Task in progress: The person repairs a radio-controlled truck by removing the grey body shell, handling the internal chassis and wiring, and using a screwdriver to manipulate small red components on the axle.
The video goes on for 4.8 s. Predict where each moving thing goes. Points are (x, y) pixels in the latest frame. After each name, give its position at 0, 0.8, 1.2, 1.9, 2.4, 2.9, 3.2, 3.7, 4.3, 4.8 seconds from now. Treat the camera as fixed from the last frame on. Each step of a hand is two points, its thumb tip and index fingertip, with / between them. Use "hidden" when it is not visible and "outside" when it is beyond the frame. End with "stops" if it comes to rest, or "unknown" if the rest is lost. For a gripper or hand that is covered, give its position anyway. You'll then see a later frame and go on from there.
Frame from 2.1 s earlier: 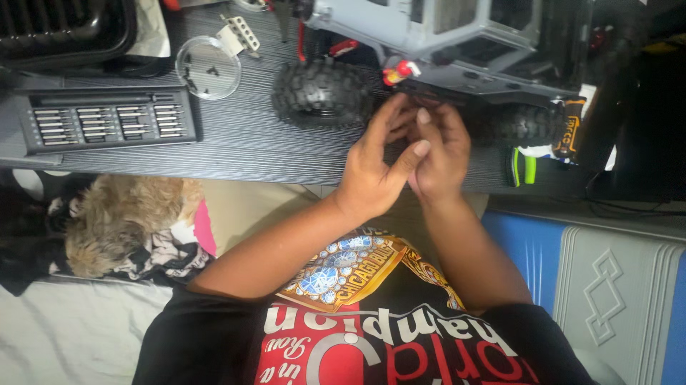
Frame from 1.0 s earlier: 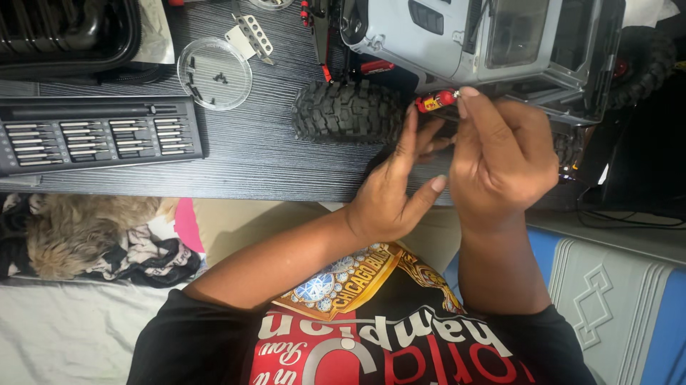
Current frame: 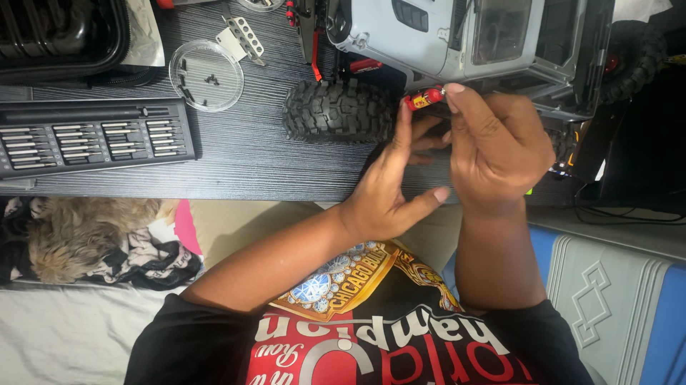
left hand: (443, 193)/(399, 104) (435, 191)/(387, 101) (436, 191)/(386, 99) (430, 166)/(386, 96) (423, 166)/(420, 138) (428, 165)/(417, 120) (420, 156)/(411, 116) (420, 126)/(419, 123) (429, 125)/(433, 130) (424, 128)/(426, 131)
right hand: (452, 97)/(455, 87) (433, 99)/(448, 83) (439, 120)/(458, 96) (434, 127)/(436, 108) (419, 147)/(433, 129) (431, 157)/(459, 126) (448, 172)/(480, 156) (494, 98)/outside (471, 99)/(550, 55) (443, 106)/(543, 46)

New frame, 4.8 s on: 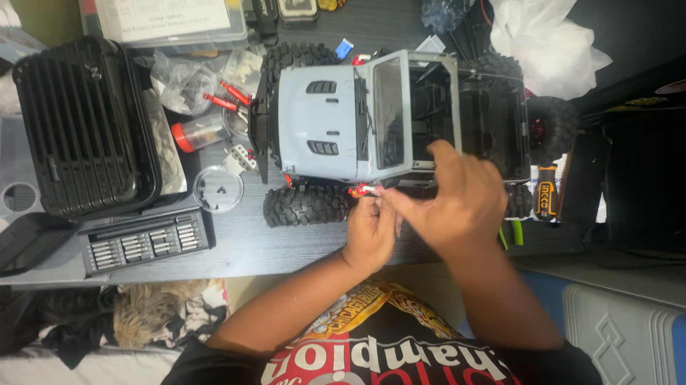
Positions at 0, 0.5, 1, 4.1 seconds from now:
grey RC truck body shell: (399, 118) (399, 118) (399, 118) (500, 146)
left hand: (391, 199)/(395, 201) (390, 194)/(394, 197) (392, 196)/(396, 200) (403, 99)/(399, 114)
right hand: (382, 189)/(434, 144) (384, 190)/(438, 159) (384, 193)/(435, 159) (449, 171)/(522, 155)

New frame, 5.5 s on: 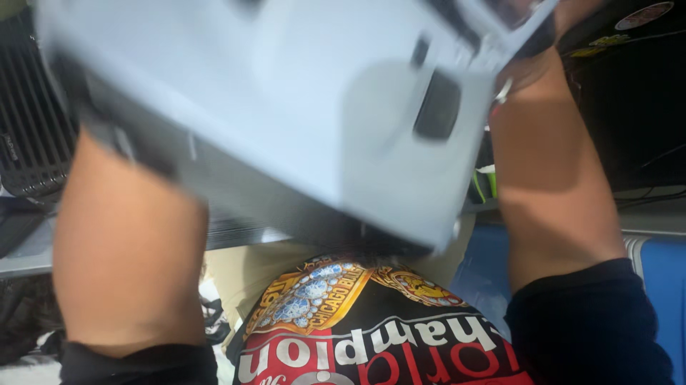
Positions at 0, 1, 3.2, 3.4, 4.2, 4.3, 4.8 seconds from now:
grey RC truck body shell: hidden outside hidden outside outside outside (243, 6)

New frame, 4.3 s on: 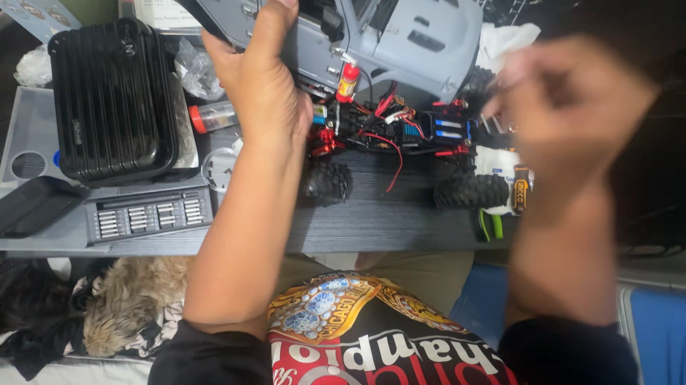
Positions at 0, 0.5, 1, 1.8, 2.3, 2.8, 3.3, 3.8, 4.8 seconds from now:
grey RC truck body shell: (338, 37) (338, 49) (339, 46) (340, 50) (343, 57) (344, 70) (318, 96) (349, 114) (442, 156)
left hand: (284, 4)/outside (287, 21)/(248, 7) (296, 23)/(256, 12) (302, 26)/(262, 19) (311, 26)/(265, 16) (258, 36)/(276, 23) (241, 56)/(252, 57) (258, 40)/(278, 53) (402, 101)/(420, 64)
right hand: (513, 60)/(509, 65) (385, 124)/(386, 117) (383, 118)/(391, 98) (376, 116)/(386, 104) (376, 118)/(387, 109) (436, 149)/(440, 149) (465, 131)/(463, 123) (528, 134)/(517, 125) (499, 194)/(488, 189)

